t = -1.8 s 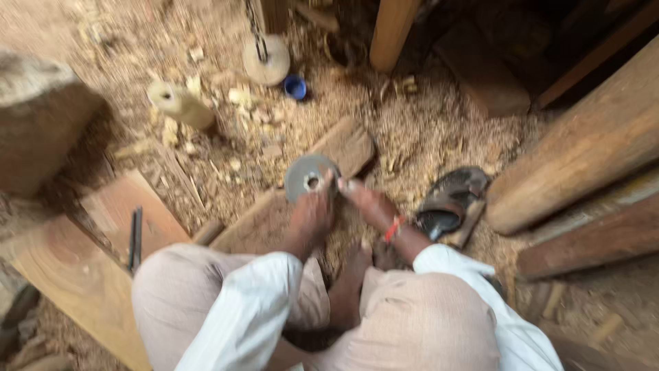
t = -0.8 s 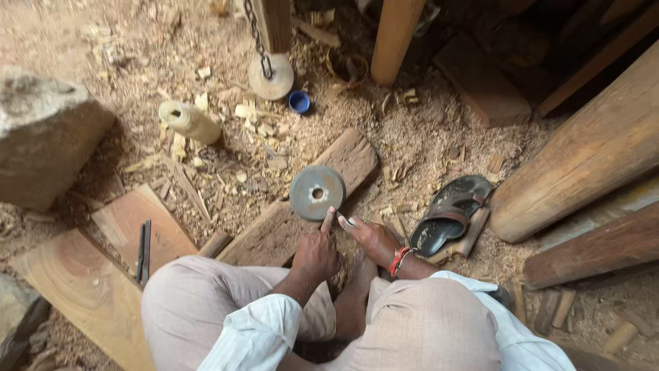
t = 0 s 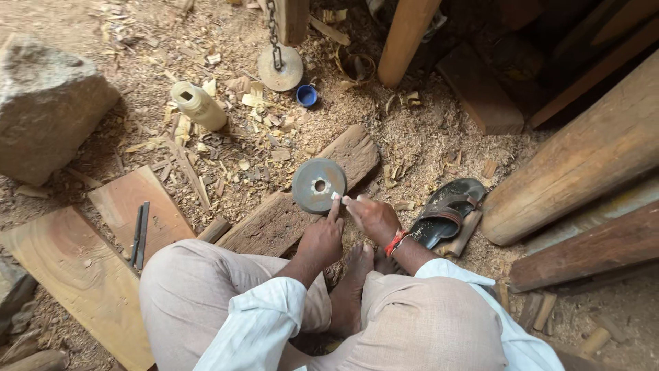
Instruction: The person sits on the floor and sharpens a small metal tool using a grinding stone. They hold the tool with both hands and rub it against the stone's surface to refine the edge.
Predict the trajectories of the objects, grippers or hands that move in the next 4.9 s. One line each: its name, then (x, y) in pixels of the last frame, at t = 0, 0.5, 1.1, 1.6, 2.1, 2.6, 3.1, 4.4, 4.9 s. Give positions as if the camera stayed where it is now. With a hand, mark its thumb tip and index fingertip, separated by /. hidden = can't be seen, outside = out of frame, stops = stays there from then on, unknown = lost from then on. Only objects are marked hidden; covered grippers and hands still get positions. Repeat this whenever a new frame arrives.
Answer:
small flat metal chisel blade: (342, 199) (343, 199) (349, 187) (399, 211) (504, 205) (424, 161) (329, 195) (320, 205) (320, 201)
left hand: (342, 243)/(335, 224) (338, 243)/(341, 212) (336, 232)/(343, 191) (288, 230)/(301, 216) (243, 173)/(250, 163) (300, 253)/(279, 199) (311, 250)/(279, 198) (312, 243)/(318, 217) (319, 236)/(315, 199)
right hand: (353, 213)/(348, 202) (353, 210)/(348, 199) (362, 205)/(355, 190) (406, 225)/(399, 214) (501, 208)/(496, 192) (423, 164)/(421, 154) (328, 205)/(325, 194) (327, 219)/(323, 208) (330, 214)/(323, 201)

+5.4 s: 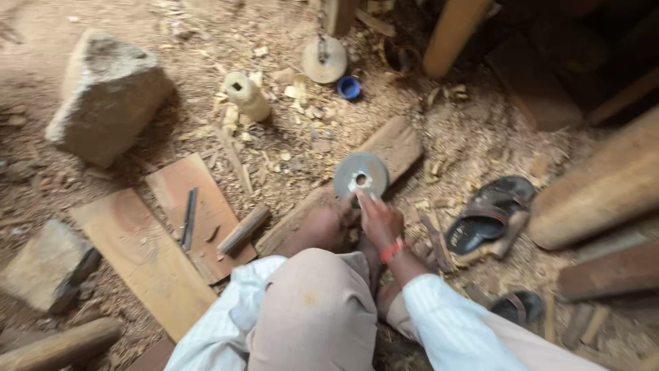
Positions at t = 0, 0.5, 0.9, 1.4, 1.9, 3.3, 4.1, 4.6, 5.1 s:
small flat metal chisel blade: (356, 191) (359, 184) (357, 203) (369, 209) (374, 205) (361, 197) (373, 174) (427, 194) (414, 197)
left hand: (353, 225)/(358, 203) (352, 224)/(353, 189) (356, 240)/(350, 207) (358, 239)/(361, 224) (356, 235)/(363, 224) (352, 238)/(360, 214) (356, 210)/(359, 196) (429, 204)/(419, 169) (420, 195)/(423, 176)
right hand: (363, 202)/(358, 189) (367, 197)/(361, 183) (366, 214)/(360, 201) (371, 222)/(372, 212) (376, 214)/(376, 207) (363, 212)/(364, 206) (380, 183)/(375, 177) (440, 198)/(434, 190) (420, 213)/(398, 205)

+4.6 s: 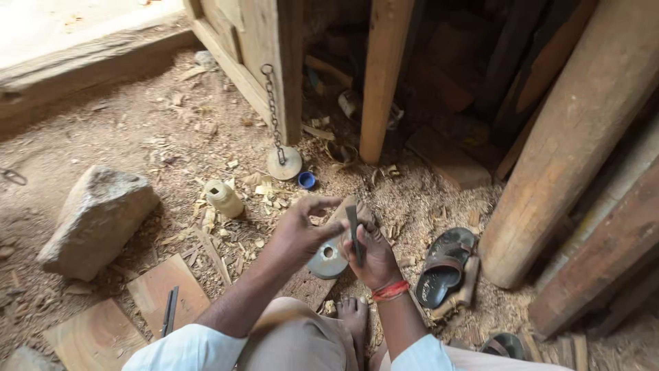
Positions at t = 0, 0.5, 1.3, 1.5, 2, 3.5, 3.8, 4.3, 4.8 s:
small flat metal chisel blade: (353, 227) (335, 223) (367, 226) (362, 224) (340, 216) (334, 224) (333, 231) (341, 218) (309, 252)
left hand: (344, 224)/(335, 202) (332, 215)/(336, 204) (323, 213)/(327, 204) (319, 213)/(321, 205) (335, 215)/(342, 210) (328, 207)/(326, 211) (327, 205)/(327, 216) (300, 186)/(300, 180) (313, 299)/(314, 284)
right hand: (363, 227)/(358, 222) (346, 238)/(329, 236) (367, 235)/(366, 227) (353, 240)/(353, 233) (345, 233)/(328, 232) (341, 239)/(337, 229) (346, 237)/(335, 229) (348, 224)/(339, 213) (318, 262)/(312, 253)

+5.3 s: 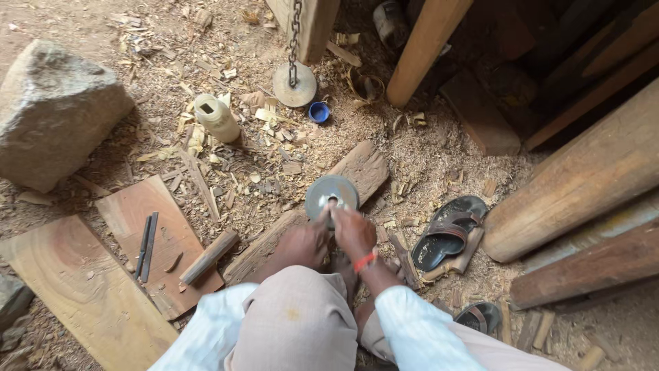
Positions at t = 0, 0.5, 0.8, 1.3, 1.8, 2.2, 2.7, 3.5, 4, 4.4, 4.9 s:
small flat metal chisel blade: (333, 205) (329, 211) (325, 183) (328, 196) (329, 202) (339, 214) (348, 208) (346, 218) (345, 213) (360, 194) (348, 212)
left hand: (327, 244)/(330, 223) (321, 249)/(327, 230) (320, 232)/(322, 215) (321, 235)/(323, 229) (328, 240)/(326, 220) (327, 249)/(331, 223) (334, 239)/(344, 218) (340, 236)/(344, 210) (348, 233)/(351, 201) (354, 228)/(359, 191) (331, 244)/(335, 236)
right hand: (335, 213)/(330, 207) (336, 218)/(329, 212) (332, 193)/(326, 186) (334, 207)/(331, 199) (338, 207)/(332, 199) (347, 226)/(344, 214) (354, 219)/(351, 213) (356, 237)/(344, 220) (361, 234)/(346, 218) (369, 214)/(365, 195) (354, 225)/(352, 213)

